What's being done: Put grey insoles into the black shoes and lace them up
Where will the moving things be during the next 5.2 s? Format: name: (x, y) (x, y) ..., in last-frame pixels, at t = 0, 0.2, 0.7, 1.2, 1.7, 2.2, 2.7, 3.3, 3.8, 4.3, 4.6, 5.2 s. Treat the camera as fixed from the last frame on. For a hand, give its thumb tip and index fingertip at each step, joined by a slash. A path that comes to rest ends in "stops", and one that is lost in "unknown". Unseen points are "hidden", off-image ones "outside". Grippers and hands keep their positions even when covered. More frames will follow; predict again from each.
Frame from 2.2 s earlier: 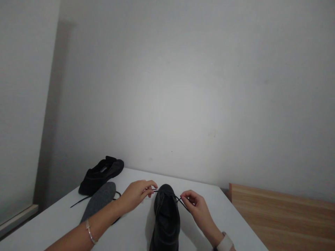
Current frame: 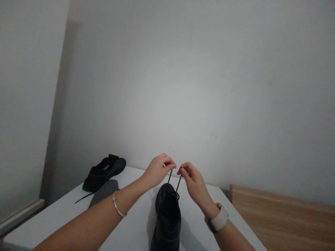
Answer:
black shoelace: (175, 191) (176, 193) (173, 197) (175, 201) (175, 197) (176, 189) (173, 195) (174, 198) (174, 198) (174, 198) (173, 199) (173, 196)
left hand: (176, 166)/(176, 170) (169, 155)/(168, 159) (167, 197)/(163, 200) (172, 199)/(167, 199) (176, 189)/(172, 200) (172, 176)/(177, 185) (150, 168)/(152, 166) (160, 198)/(161, 204) (160, 199)/(163, 204) (165, 200)/(169, 203) (165, 205)/(171, 201) (168, 193)/(170, 199)
right hand: (182, 169)/(180, 172) (196, 160)/(195, 162) (178, 201)/(181, 208) (183, 205)/(184, 207) (177, 196)/(176, 204) (185, 183)/(179, 188) (195, 186)/(194, 180) (184, 202)/(177, 206) (184, 204)/(177, 206) (182, 201)/(177, 204) (177, 208)/(171, 203) (177, 197)/(171, 200)

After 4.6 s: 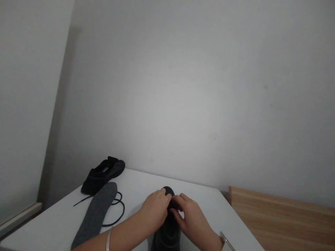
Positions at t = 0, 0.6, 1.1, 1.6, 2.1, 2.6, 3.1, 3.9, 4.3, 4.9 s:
black shoelace: (172, 202) (172, 198) (173, 194) (173, 191) (175, 199) (174, 197) (177, 203) (176, 197) (175, 200) (175, 201)
left hand: (164, 207)/(170, 204) (167, 195)/(170, 201) (177, 182)/(175, 186) (174, 194)/(175, 201) (178, 203)/(177, 209) (174, 198)/(174, 202) (169, 203)/(170, 205) (177, 199)/(176, 202) (175, 204)/(171, 203) (178, 205)/(177, 208)
right hand: (176, 210)/(170, 205) (176, 199)/(171, 202) (172, 189)/(172, 188) (178, 185)/(181, 184) (176, 185)/(172, 186) (173, 194)/(173, 199) (186, 199)/(186, 203) (178, 200)/(177, 203) (181, 212)/(178, 217) (175, 198)/(173, 203)

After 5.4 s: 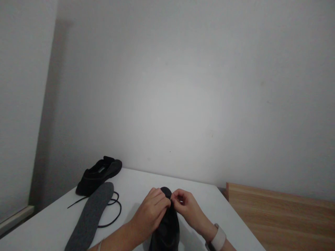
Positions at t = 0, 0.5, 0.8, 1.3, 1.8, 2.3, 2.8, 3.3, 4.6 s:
black shoe: (167, 224) (167, 224) (163, 219) (183, 216) (218, 200) stops
black shoe: (98, 176) (98, 176) (98, 176) (99, 175) (98, 175) (104, 166) (137, 188) (164, 212) (158, 220)
black shoelace: (171, 201) (170, 202) (164, 204) (178, 197) (217, 187) stops
left hand: (166, 203)/(170, 209) (162, 213)/(167, 211) (140, 192)/(145, 184) (87, 185)/(104, 174) (84, 178)/(93, 173) (99, 169)/(102, 167) (144, 204)/(144, 206) (179, 244)/(176, 246) (102, 196)/(100, 195)
right hand: (172, 201)/(171, 203) (175, 199)/(173, 199) (165, 240)/(164, 233) (200, 230)/(197, 227) (224, 202)/(223, 199) (230, 204)/(228, 196) (188, 200)/(185, 195) (167, 188)/(166, 192) (170, 195)/(166, 203)

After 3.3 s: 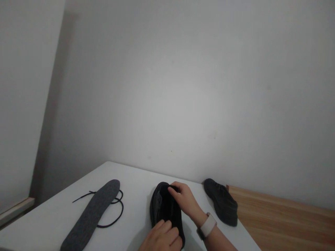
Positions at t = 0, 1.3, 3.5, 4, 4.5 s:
black shoe: (166, 213) (165, 221) (165, 226) stops
left hand: (179, 245)/(176, 247) (103, 192)/(101, 191) (157, 209)/(161, 186) stops
right hand: (168, 188)/(167, 191) (173, 195)/(168, 203) (167, 210)/(167, 207) (164, 215)/(163, 211) (162, 214)/(161, 215)

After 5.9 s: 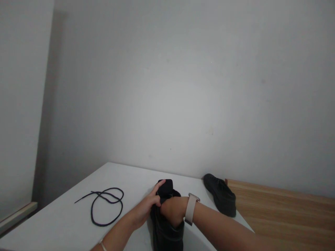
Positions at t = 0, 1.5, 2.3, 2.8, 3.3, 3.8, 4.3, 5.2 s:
black shoelace: (106, 201) (108, 202) (135, 202) (155, 183) (161, 171) (157, 187) (148, 200) (150, 192)
left hand: (158, 206)/(165, 182) (93, 194)/(96, 194) (150, 162)/(150, 160) (132, 136)/(132, 134) (102, 146)/(103, 144) (113, 156)/(113, 156) (156, 186)/(155, 186) (152, 193)/(155, 193)
right hand: (167, 223)/(170, 224) (176, 192)/(172, 190) (146, 167)/(145, 160) (195, 143)/(195, 145) (223, 166)/(221, 166) (208, 175)/(207, 173) (180, 185)/(179, 184) (175, 193)/(177, 196)

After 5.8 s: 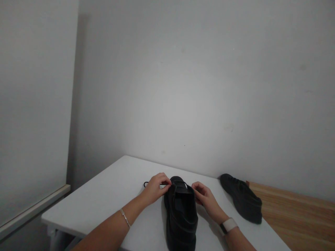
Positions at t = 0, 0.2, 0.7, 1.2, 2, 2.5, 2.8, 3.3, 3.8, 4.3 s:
black shoelace: (165, 185) (164, 185) (197, 193) (201, 205) (200, 203) (196, 200) (194, 195) (192, 191) (188, 178) (193, 167)
left hand: (170, 186)/(172, 187) (171, 186)/(172, 187) (171, 186)/(172, 186) (178, 178)/(176, 186) (179, 181)/(178, 181) (177, 189)/(177, 187) (180, 177)/(181, 179) (181, 170)/(183, 165) (174, 179)/(175, 179) (183, 166)/(183, 163)
right hand: (192, 189)/(192, 192) (192, 189)/(193, 192) (190, 188)/(190, 190) (190, 179)/(186, 186) (187, 178)/(184, 178) (188, 179)/(184, 176) (186, 178)/(186, 175) (184, 171)/(185, 171) (189, 164)/(187, 164) (212, 140)/(210, 140)

